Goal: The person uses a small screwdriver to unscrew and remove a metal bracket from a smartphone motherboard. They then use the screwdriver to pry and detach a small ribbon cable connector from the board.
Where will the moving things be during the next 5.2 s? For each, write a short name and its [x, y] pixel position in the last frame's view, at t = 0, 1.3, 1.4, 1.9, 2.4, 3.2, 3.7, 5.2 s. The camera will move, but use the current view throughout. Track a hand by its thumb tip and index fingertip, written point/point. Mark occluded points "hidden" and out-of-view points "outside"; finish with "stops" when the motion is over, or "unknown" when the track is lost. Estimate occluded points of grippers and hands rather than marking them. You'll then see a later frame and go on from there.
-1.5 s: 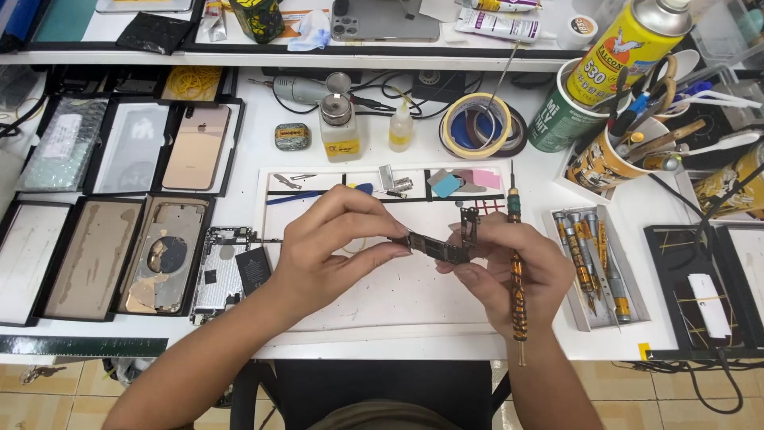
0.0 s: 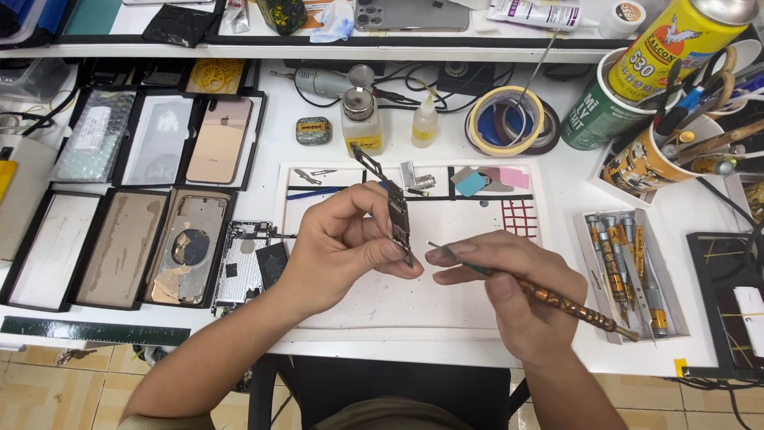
smartphone motherboard: [398, 213] [425, 221] [431, 222] [441, 224] [431, 224] [429, 203] [432, 203] [425, 197]
orange and black patterned screwdriver: [534, 290] [529, 300] [533, 296] [535, 268] [519, 249] [528, 262] [533, 273] [523, 287]
left hand: [402, 249]/[388, 233] [406, 258]/[398, 241] [408, 255]/[400, 239] [411, 254]/[403, 239] [407, 253]/[403, 242] [408, 237]/[407, 225] [412, 240]/[407, 229] [408, 231]/[400, 221]
right hand: [495, 277]/[459, 252] [462, 284]/[448, 263] [460, 275]/[450, 258] [459, 264]/[448, 254] [453, 256]/[442, 249] [459, 246]/[447, 240] [458, 255]/[450, 239] [454, 254]/[440, 242]

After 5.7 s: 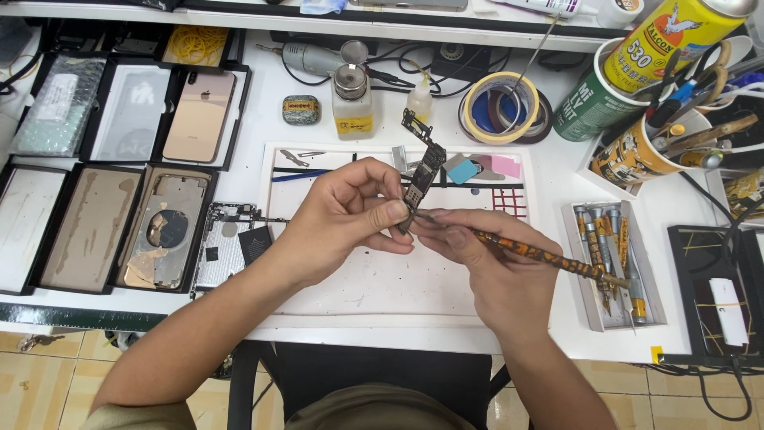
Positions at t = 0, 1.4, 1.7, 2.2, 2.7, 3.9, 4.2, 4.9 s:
right hand: [446, 229]/[436, 215] [441, 233]/[436, 219] [439, 229]/[440, 218] [444, 217]/[438, 214] [440, 227]/[434, 212] [440, 231]/[433, 218] [434, 230]/[433, 216] [430, 222]/[428, 213]

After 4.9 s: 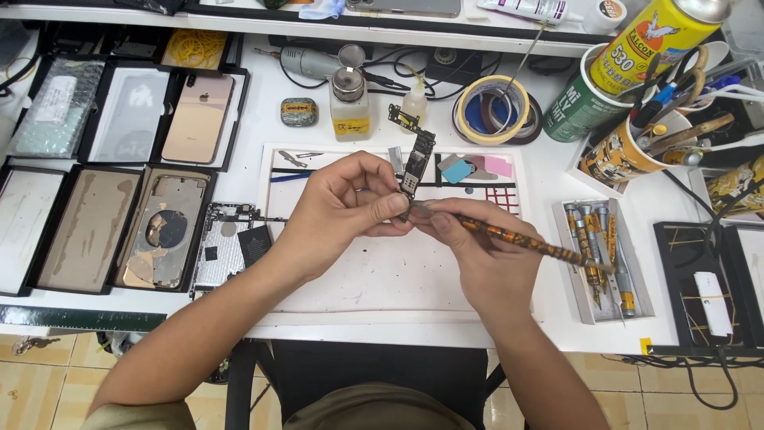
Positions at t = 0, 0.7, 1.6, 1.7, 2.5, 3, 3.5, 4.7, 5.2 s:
orange and black patterned screwdriver: [511, 238] [521, 238] [519, 238] [518, 238] [513, 250] [520, 254] [519, 255] [516, 233] [514, 223]
left hand: [405, 199]/[397, 190] [409, 215]/[402, 201] [402, 213]/[398, 198] [405, 214]/[398, 199] [400, 214]/[398, 202] [402, 219]/[401, 205] [401, 224]/[399, 211] [405, 218]/[400, 205] [405, 213]/[400, 201]
right hand: [427, 216]/[426, 207] [448, 216]/[448, 212] [437, 218]/[434, 211] [440, 217]/[437, 210] [443, 225]/[435, 216] [457, 229]/[447, 221] [457, 235]/[447, 227] [444, 214]/[434, 212] [454, 208]/[442, 204]

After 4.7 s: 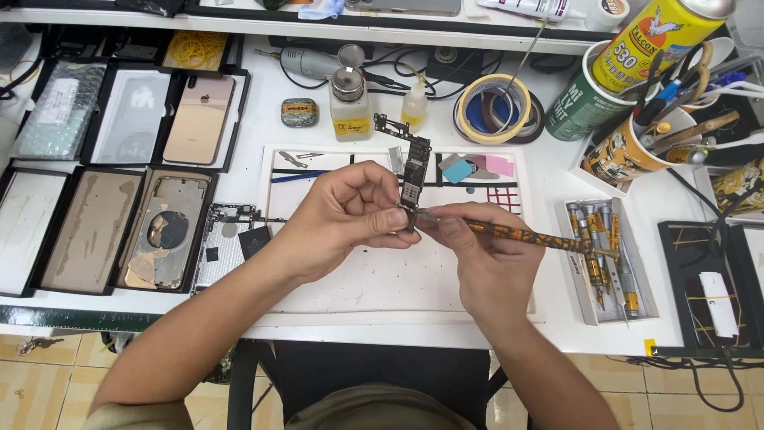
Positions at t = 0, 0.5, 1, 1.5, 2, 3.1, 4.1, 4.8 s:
smartphone motherboard: [414, 171] [417, 168] [416, 169] [413, 164] [416, 163] [422, 242] [414, 250] [421, 262]
orange and black patterned screwdriver: [516, 234] [514, 224] [514, 226] [514, 248] [518, 247] [497, 248] [487, 254] [492, 252]
right hand: [443, 214]/[434, 213] [454, 208]/[441, 205] [447, 208]/[437, 208] [445, 224]/[435, 212] [447, 224]/[437, 212] [428, 237]/[418, 206] [421, 245]/[419, 212] [437, 250]/[423, 226]

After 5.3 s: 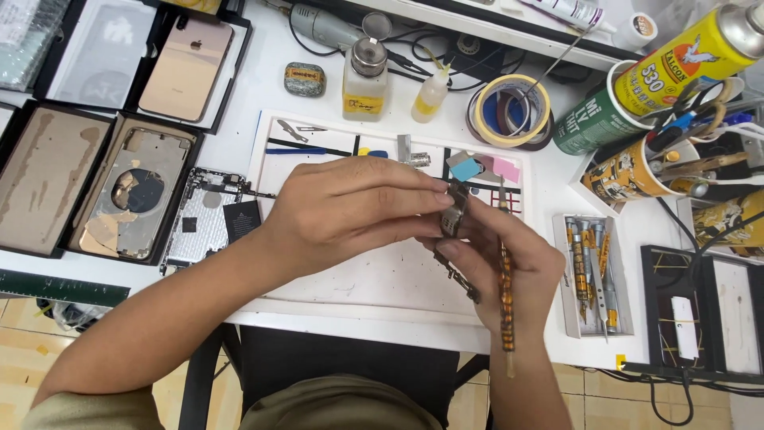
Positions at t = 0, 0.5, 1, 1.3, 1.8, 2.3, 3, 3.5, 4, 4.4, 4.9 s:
smartphone motherboard: [449, 242] [512, 215] [652, 192] [658, 192] [653, 189] [663, 192] [664, 194] [657, 195] [624, 203] [462, 224] [468, 234]
orange and black patterned screwdriver: [506, 277] [576, 255] [677, 252] [677, 250] [683, 249] [686, 255] [689, 259] [683, 258] [670, 272] [544, 238] [533, 242]
left hand: [437, 229]/[447, 199] [426, 195]/[427, 166] [445, 240]/[444, 228] [486, 299]/[506, 265] [481, 246]/[468, 236] [522, 285]/[541, 270] [528, 281]/[530, 275] [532, 292]/[533, 276] unknown
right hand: [445, 247]/[464, 201] [531, 207]/[539, 170] [701, 194]/[685, 163] [705, 193]/[682, 165] [698, 184]/[679, 159] [709, 192]/[695, 163] [711, 194]/[693, 160] [703, 191]/[681, 157] [660, 196]/[644, 159] [477, 206]/[450, 170] [490, 222]/[454, 197]

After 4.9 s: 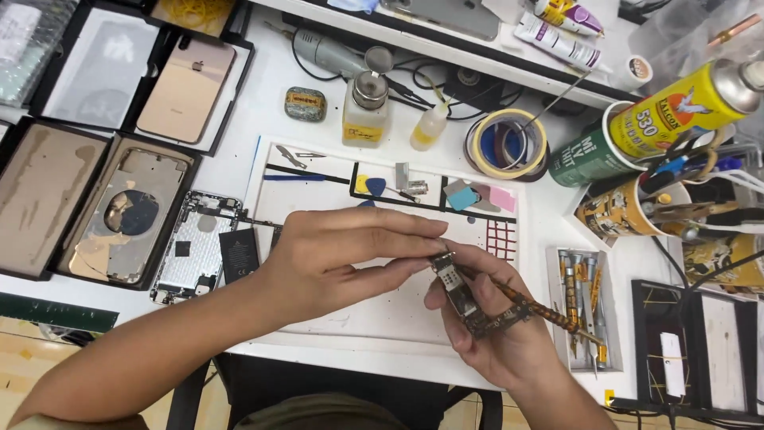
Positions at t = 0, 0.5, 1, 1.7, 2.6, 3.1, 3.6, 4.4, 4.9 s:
smartphone motherboard: [461, 299] [462, 302] [455, 303] [471, 327] [435, 318] [432, 315] [429, 314] [438, 308] [437, 307]
orange and black patterned screwdriver: [525, 303] [526, 308] [515, 308] [536, 331] [500, 329] [497, 327] [495, 329] [496, 330] [497, 335]
left hand: [424, 267]/[438, 251] [429, 269]/[441, 252] [435, 261]/[441, 250] [426, 285]/[438, 260] [427, 279]/[428, 266] [424, 275]/[423, 265] [425, 269]/[421, 263] [432, 287]/[435, 265] [430, 268]/[431, 265]
right hand: [483, 281]/[449, 250] [484, 286]/[447, 255] [474, 292]/[439, 257] [499, 306]/[445, 272] [453, 311]/[420, 268] [451, 310]/[412, 275] [446, 308]/[411, 275] [446, 313]/[433, 257] [437, 316]/[428, 263]

